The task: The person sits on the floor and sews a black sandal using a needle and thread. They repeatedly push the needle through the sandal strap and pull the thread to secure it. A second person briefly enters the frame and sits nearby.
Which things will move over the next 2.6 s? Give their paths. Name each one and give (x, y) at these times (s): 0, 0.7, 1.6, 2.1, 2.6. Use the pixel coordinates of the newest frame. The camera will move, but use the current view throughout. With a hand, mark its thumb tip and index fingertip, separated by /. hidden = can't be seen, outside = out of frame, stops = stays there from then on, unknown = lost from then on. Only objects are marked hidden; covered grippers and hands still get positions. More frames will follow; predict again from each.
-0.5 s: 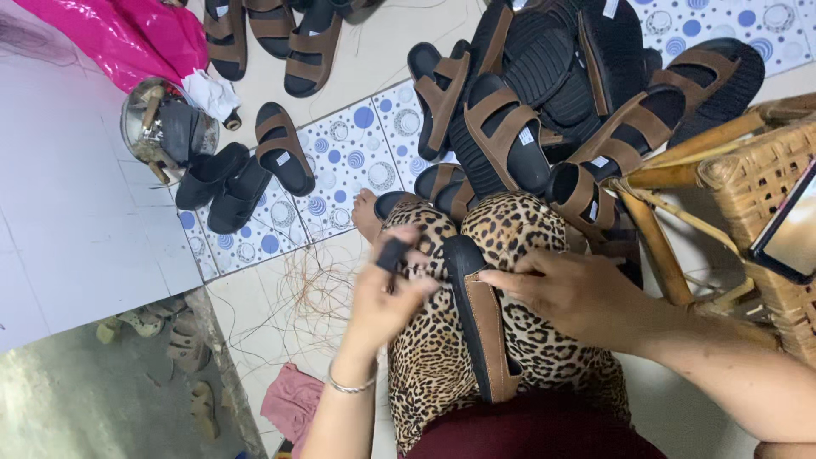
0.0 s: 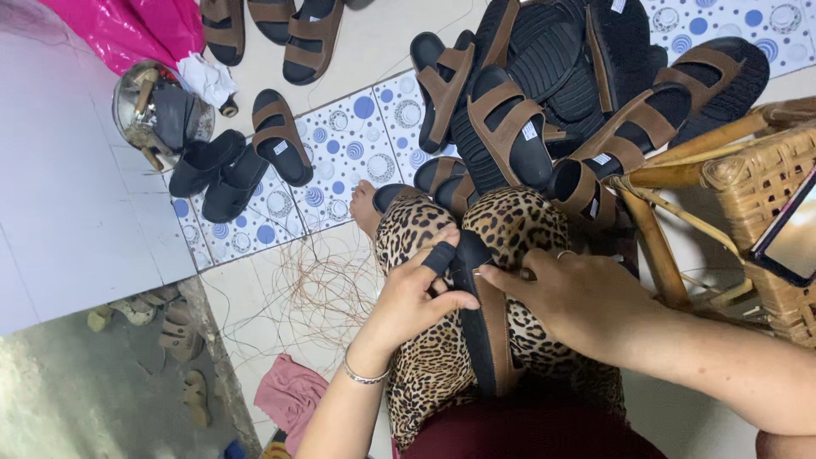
black sandal with brown straps: (486, 315) (484, 321) (486, 320) (482, 335) (481, 332)
left hand: (477, 308)/(456, 239) (482, 305)/(456, 243) (518, 319)/(458, 248) (501, 323)/(452, 248) (440, 323)/(443, 335)
right hand: (538, 298)/(496, 283) (493, 285)/(491, 275) (591, 296)/(557, 257) (515, 300)/(518, 304) (705, 151)/(712, 138)

